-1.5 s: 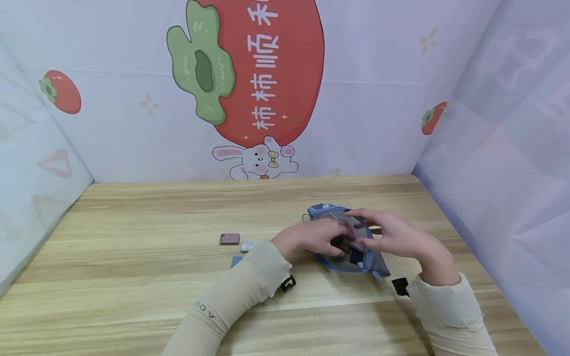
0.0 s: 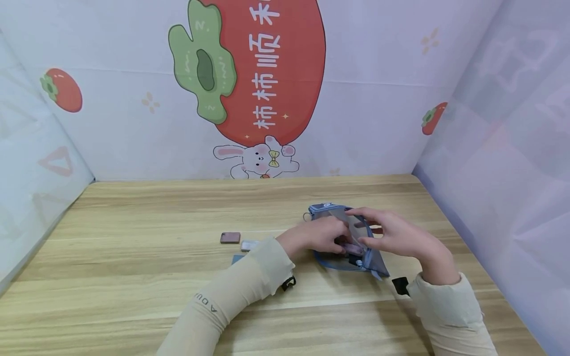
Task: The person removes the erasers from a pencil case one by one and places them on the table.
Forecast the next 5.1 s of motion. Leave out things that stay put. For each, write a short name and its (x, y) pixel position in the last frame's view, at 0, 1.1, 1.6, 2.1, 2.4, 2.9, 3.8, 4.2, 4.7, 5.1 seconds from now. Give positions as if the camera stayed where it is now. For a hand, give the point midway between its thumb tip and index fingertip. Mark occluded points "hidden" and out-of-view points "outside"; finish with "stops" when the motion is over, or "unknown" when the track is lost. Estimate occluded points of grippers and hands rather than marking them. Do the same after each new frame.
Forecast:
light pink-lilac eraser: (354, 250) (350, 252) (347, 251) (345, 250) (342, 247) (338, 245) (329, 238) (322, 234) (313, 229) (300, 227)
left hand: (349, 250) (345, 249) (343, 249) (340, 247) (339, 245) (334, 243) (324, 240) (317, 236) (308, 233) (296, 230)

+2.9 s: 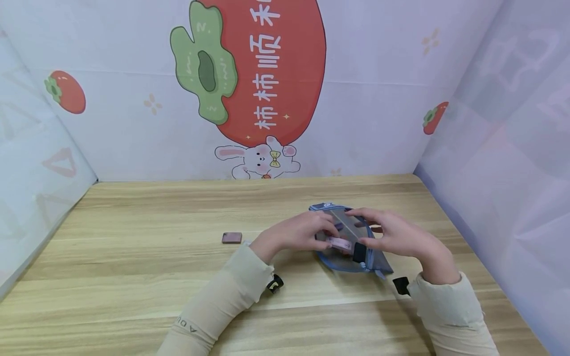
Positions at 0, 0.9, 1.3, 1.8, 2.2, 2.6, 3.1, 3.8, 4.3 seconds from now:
light pink-lilac eraser: (339, 244) (330, 237) (323, 234) (314, 229) (301, 227) (291, 224) (275, 220) (262, 220) (259, 221)
left hand: (335, 243) (326, 239) (318, 235) (309, 233) (297, 230) (287, 228) (270, 224) (257, 223) (253, 225)

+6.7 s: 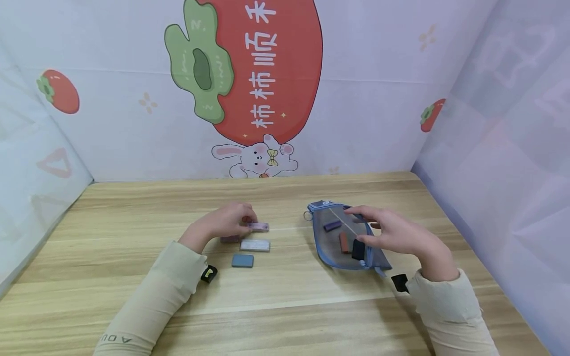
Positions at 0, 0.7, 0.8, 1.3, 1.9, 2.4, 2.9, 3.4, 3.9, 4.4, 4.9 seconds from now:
left hand: (254, 229) (253, 231) (253, 231) (253, 229) (264, 229) (274, 231) (286, 231) (301, 231) (309, 233) (318, 235) (330, 240)

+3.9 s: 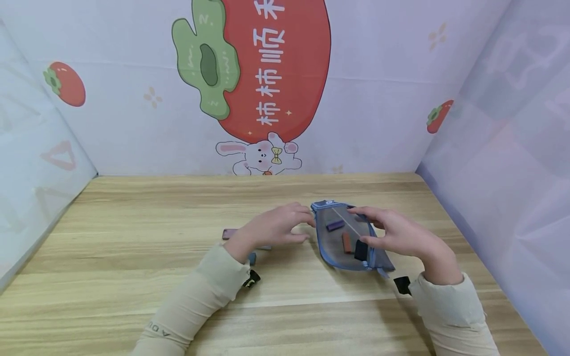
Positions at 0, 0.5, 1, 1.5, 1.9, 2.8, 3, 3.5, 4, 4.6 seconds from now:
left hand: (312, 233) (322, 235) (334, 240) (341, 243) (346, 247) (353, 249) (353, 249) (348, 250) (346, 254) (346, 255)

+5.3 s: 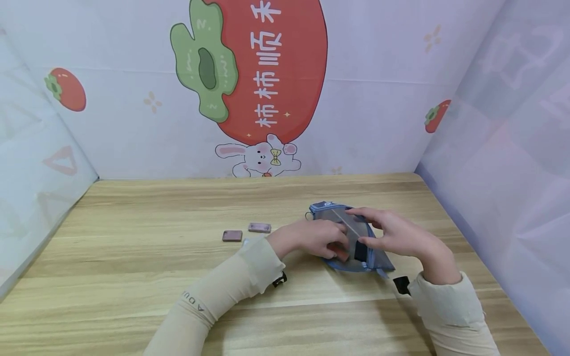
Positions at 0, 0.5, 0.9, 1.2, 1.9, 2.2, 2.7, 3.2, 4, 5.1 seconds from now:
orange eraser: (340, 252) (337, 253) (334, 254) (328, 254) (318, 253) (312, 252) (303, 252) (293, 253) (278, 260) (271, 264)
left hand: (344, 257) (342, 257) (338, 258) (333, 257) (321, 255) (315, 254) (307, 254) (295, 257) (280, 264) (272, 268)

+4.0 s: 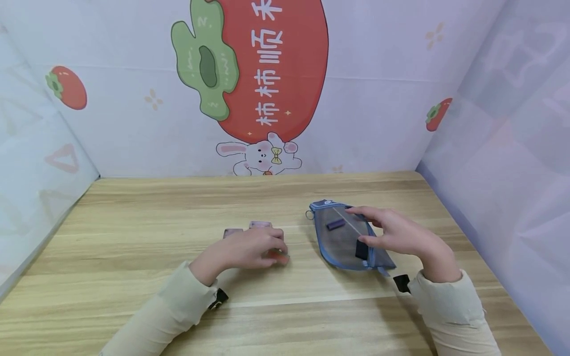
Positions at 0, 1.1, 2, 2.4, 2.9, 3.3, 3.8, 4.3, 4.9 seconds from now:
left hand: (281, 262) (273, 266) (273, 268) (273, 268) (274, 262) (282, 261) (287, 258) (299, 250) (317, 244)

